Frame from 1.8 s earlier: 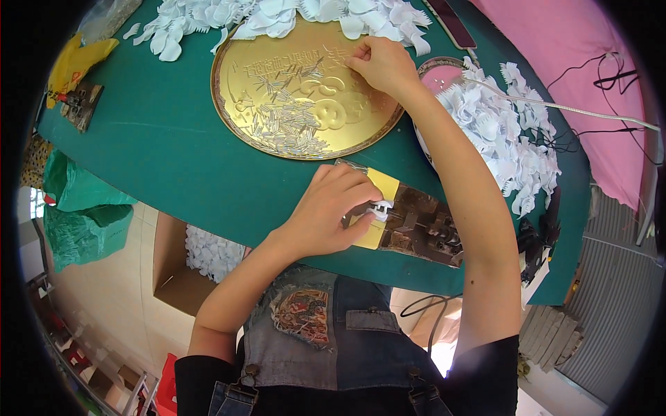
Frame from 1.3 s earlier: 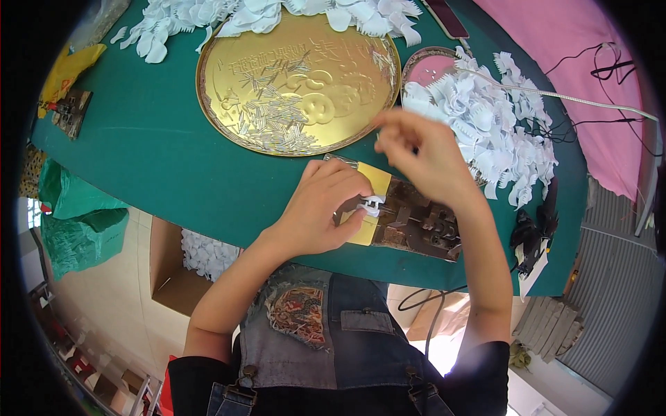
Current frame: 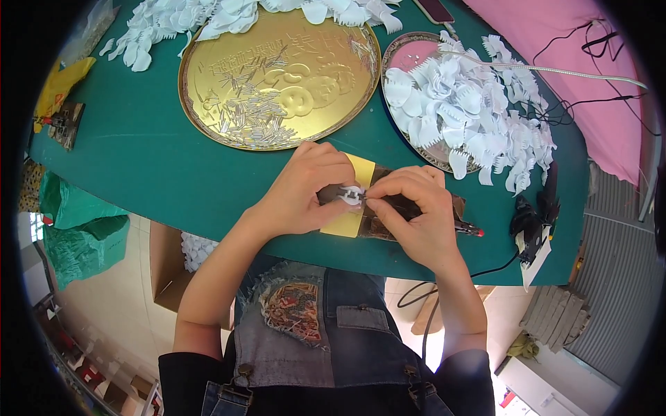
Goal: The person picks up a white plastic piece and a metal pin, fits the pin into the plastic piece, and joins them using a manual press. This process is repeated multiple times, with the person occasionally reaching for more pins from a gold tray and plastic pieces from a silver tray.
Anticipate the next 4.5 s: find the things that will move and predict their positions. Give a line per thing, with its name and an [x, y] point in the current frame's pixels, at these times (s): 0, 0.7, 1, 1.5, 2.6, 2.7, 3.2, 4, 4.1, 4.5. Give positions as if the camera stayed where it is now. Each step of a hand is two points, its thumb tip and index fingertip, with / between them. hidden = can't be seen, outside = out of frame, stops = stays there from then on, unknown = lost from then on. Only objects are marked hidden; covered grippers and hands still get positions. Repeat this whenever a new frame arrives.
small metal spring: hidden hidden hidden [442, 141] [437, 149] [429, 154] [362, 191] [347, 190] [347, 191] hidden
right hand: [373, 202]/[376, 197] [386, 196]/[392, 175] [445, 147]/[448, 142] [444, 144]/[447, 144] [449, 152]/[446, 147] [439, 157]/[436, 149] [372, 194]/[365, 169] [363, 192]/[362, 183] [362, 194]/[361, 187] [366, 210]/[354, 199]

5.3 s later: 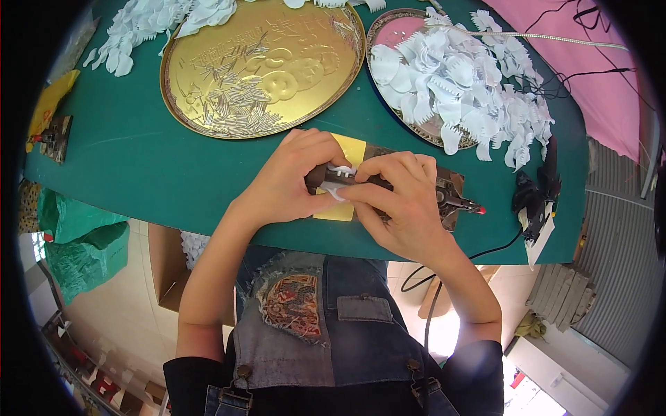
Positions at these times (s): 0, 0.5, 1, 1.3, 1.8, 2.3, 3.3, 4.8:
white plastic hair clip half: [333, 190] [330, 192] [340, 184] [345, 184] [343, 185] [336, 184] [343, 182] [346, 182]
small metal spring: hidden hidden hidden hidden hidden hidden [387, 168] [351, 172]
right hand: [360, 201]/[350, 196] [349, 212]/[346, 201] [357, 204]/[357, 194] [366, 228]/[366, 204] [360, 226]/[359, 194] [354, 200]/[353, 184] [389, 177]/[384, 160] [362, 175]/[356, 165]

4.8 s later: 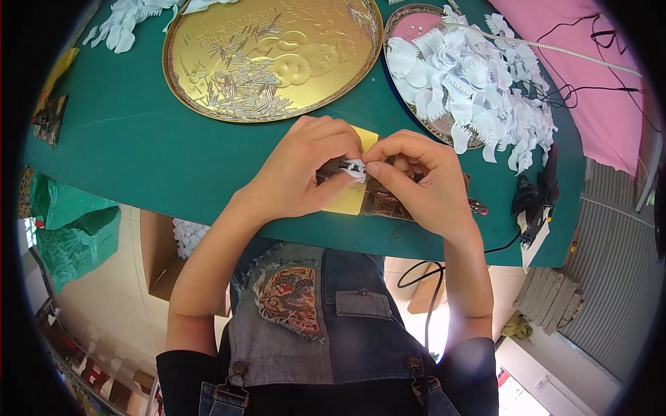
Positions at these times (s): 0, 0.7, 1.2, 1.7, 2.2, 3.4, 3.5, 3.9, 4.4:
white plastic hair clip half: [354, 163] [348, 161] [348, 161] [352, 160] [348, 160] [340, 162] [340, 161] [349, 162] hidden
white plastic hair clip half: [355, 175] [354, 173] [349, 171] [346, 171] [340, 173] [338, 173] [337, 171] [347, 183] hidden
red-tipped press lever: [479, 208] [479, 208] [479, 208] [479, 208] [479, 208] [507, 211] [510, 211] [477, 209] [477, 209]
left hand: [348, 180]/[350, 162] [344, 182]/[349, 161] [341, 179]/[352, 161] [337, 177]/[345, 162] [343, 175]/[347, 162] [345, 177]/[340, 165] [344, 177]/[339, 165] [351, 175]/[349, 164] [159, 269]/[145, 238]
right hand: [373, 169]/[368, 158] [362, 170]/[363, 163] [362, 179]/[359, 170] [362, 176]/[356, 176] [360, 181]/[356, 178] [487, 189]/[487, 169] [494, 171]/[496, 153] [498, 208]/[500, 200] [492, 201]/[494, 193]

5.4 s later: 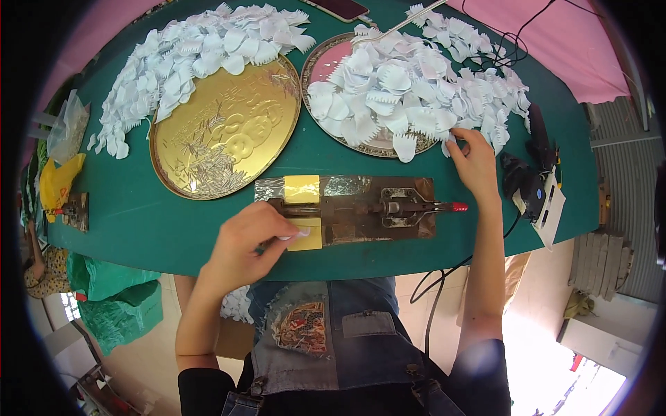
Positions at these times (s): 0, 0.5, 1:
white plastic hair clip half: [296, 234] [299, 224] [299, 217]
white plastic hair clip half: [448, 145] [461, 152] [313, 179]
left hand: [291, 242]/[293, 233] [294, 237]/[299, 231] [294, 221]/[293, 198]
right hand: [449, 146]/[453, 133] [462, 148]/[467, 134] [327, 179]/[325, 166]

